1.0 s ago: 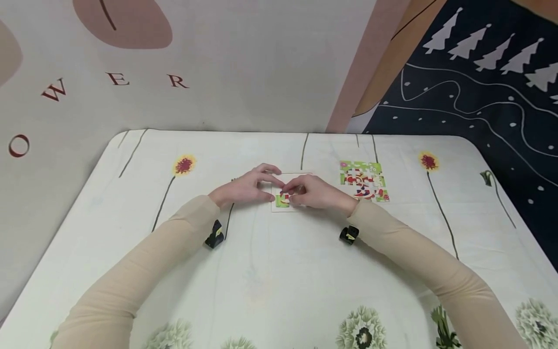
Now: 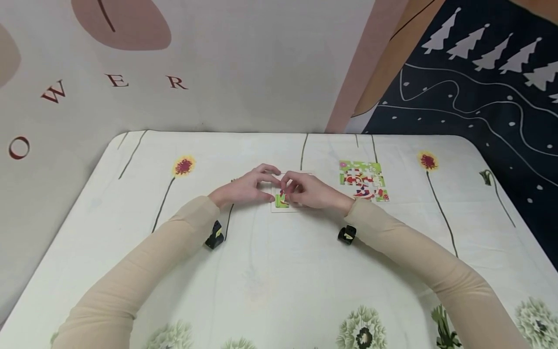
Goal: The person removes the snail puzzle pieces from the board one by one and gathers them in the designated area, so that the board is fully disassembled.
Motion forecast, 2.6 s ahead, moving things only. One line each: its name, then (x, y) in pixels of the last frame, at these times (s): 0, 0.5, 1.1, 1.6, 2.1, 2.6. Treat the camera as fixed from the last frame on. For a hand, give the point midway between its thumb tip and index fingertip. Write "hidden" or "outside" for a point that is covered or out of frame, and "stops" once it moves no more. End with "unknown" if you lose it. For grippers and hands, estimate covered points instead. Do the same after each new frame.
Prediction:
green snail puzzle piece: (282, 201) (291, 199) (303, 199) (316, 197) (331, 193) (343, 194)
right hand: (277, 194) (285, 190) (298, 191) (313, 189) (329, 186) (338, 186)

